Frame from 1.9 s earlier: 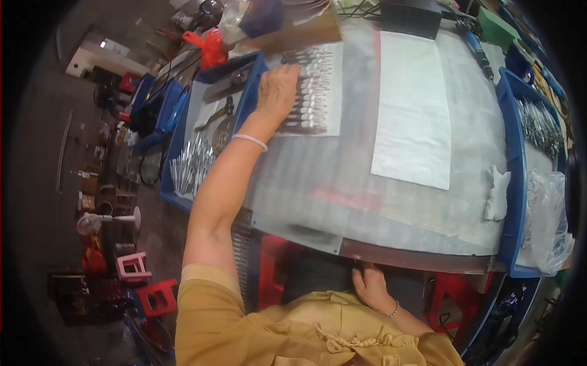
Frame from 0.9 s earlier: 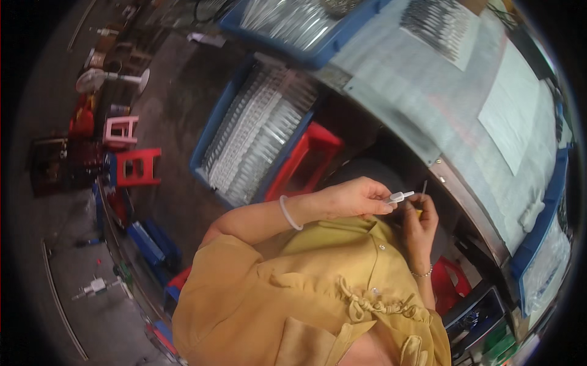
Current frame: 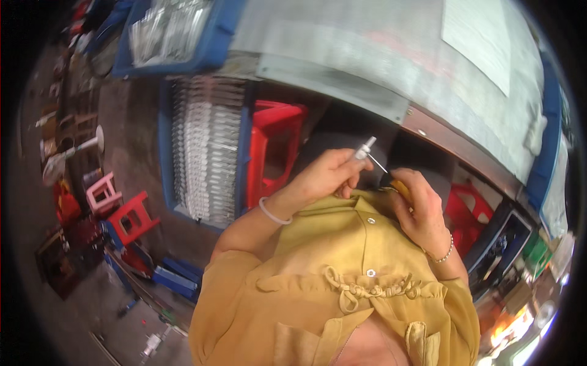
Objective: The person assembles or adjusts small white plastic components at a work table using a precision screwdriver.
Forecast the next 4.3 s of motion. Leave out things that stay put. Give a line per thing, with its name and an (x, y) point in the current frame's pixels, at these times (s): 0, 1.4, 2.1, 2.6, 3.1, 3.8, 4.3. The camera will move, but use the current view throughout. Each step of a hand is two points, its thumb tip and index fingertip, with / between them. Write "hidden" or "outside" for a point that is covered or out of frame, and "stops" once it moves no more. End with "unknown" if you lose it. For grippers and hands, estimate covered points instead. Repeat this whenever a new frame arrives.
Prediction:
metal drawing compass with white plastic head: (361, 154) (362, 151) (359, 147) (358, 147) (360, 148) (360, 149) (354, 144)
yellow-handled precision screwdriver: (394, 183) (389, 163) (386, 165) (386, 165) (391, 160) (382, 160) (378, 158)
left hand: (363, 162)/(369, 170) (361, 156)/(353, 158) (361, 156)/(356, 164) (361, 154)/(359, 167) (360, 154)/(357, 166) (359, 156)/(355, 159) (354, 152)/(352, 152)
right hand: (399, 191)/(400, 169) (389, 172)/(389, 155) (393, 181)/(389, 163) (399, 186)/(391, 168) (396, 170)/(394, 159) (392, 168)/(388, 153) (378, 160)/(372, 150)

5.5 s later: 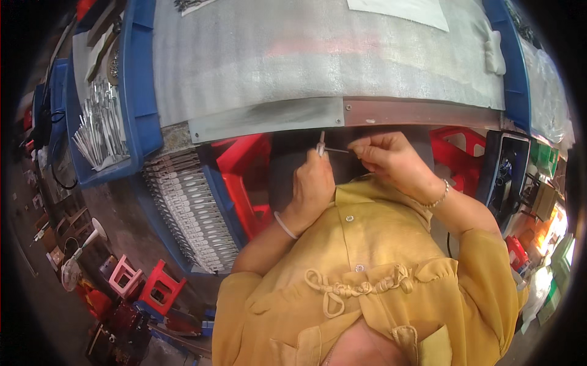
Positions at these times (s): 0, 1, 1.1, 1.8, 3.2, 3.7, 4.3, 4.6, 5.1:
metal drawing compass with white plastic head: (320, 149) (320, 150) (320, 150) (321, 152) (322, 157) (329, 166) (323, 171) (323, 175) (322, 179)
yellow-handled precision screwdriver: (350, 153) (354, 165) (354, 163) (362, 157) (359, 161) (349, 160) (347, 163) (356, 170) (358, 170)
left hand: (323, 157)/(322, 160) (326, 157)/(329, 165) (326, 157)/(329, 166) (327, 158)/(328, 165) (327, 165)/(336, 158) (325, 183)/(324, 175) (315, 188)/(315, 177) (315, 193)/(314, 180) (315, 196)/(316, 184)
right hand: (357, 157)/(349, 148) (373, 185)/(358, 164) (375, 185)/(359, 164) (370, 166)/(357, 152) (365, 183)/(358, 172) (323, 201)/(330, 208) (314, 207)/(327, 217) (314, 211)/(324, 219) (317, 216)/(326, 221)

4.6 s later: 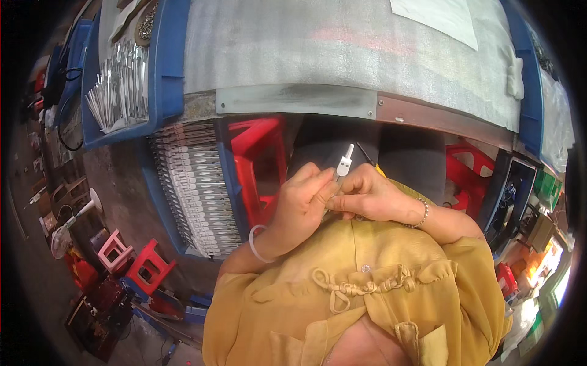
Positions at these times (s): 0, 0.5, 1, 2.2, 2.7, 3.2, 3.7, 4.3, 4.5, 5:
metal drawing compass with white plastic head: (343, 168) (342, 172) (332, 157) (340, 156) (345, 158) (341, 153) stops
yellow-handled precision screwdriver: (376, 167) (377, 168) (363, 151) (373, 167) (372, 166) (361, 162) (370, 162) (369, 163) (378, 165) (360, 161)
left hand: (333, 185)/(334, 171) (332, 188)/(335, 176) (322, 169)/(344, 174) (346, 164)/(354, 169) (347, 164)/(345, 164) (344, 160)/(341, 162) (338, 158)/(335, 156) (343, 156)/(345, 165) (344, 159)/(343, 162) (344, 158)/(343, 159)
right hand: (329, 203)/(338, 213) (332, 208)/(339, 215) (338, 189)/(338, 201) (390, 188)/(379, 167) (384, 181)/(374, 158) (379, 184)/(361, 159) (364, 170)/(358, 158) (385, 184)/(376, 164) (382, 184)/(371, 162) (378, 180)/(359, 160)

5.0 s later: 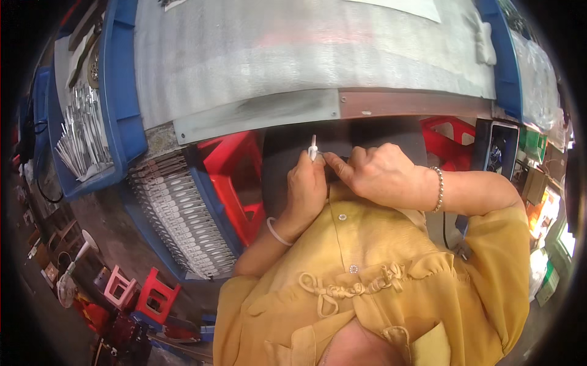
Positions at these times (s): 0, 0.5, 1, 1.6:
metal drawing compass with white plastic head: (313, 153) (308, 149) (293, 163) (322, 177)
yellow-handled precision screwdriver: (336, 160) (347, 154) (345, 155) hidden
small folded white cloth: (485, 42) (485, 42) (485, 42) (369, 176)
left hand: (320, 159)/(319, 159) (315, 156)/(311, 158) (300, 167)/(313, 172) (325, 185)/(319, 170)
right hand: (358, 175)/(335, 158) (336, 160)/(326, 149) (479, 67)/(476, 47) (378, 189)/(375, 162)

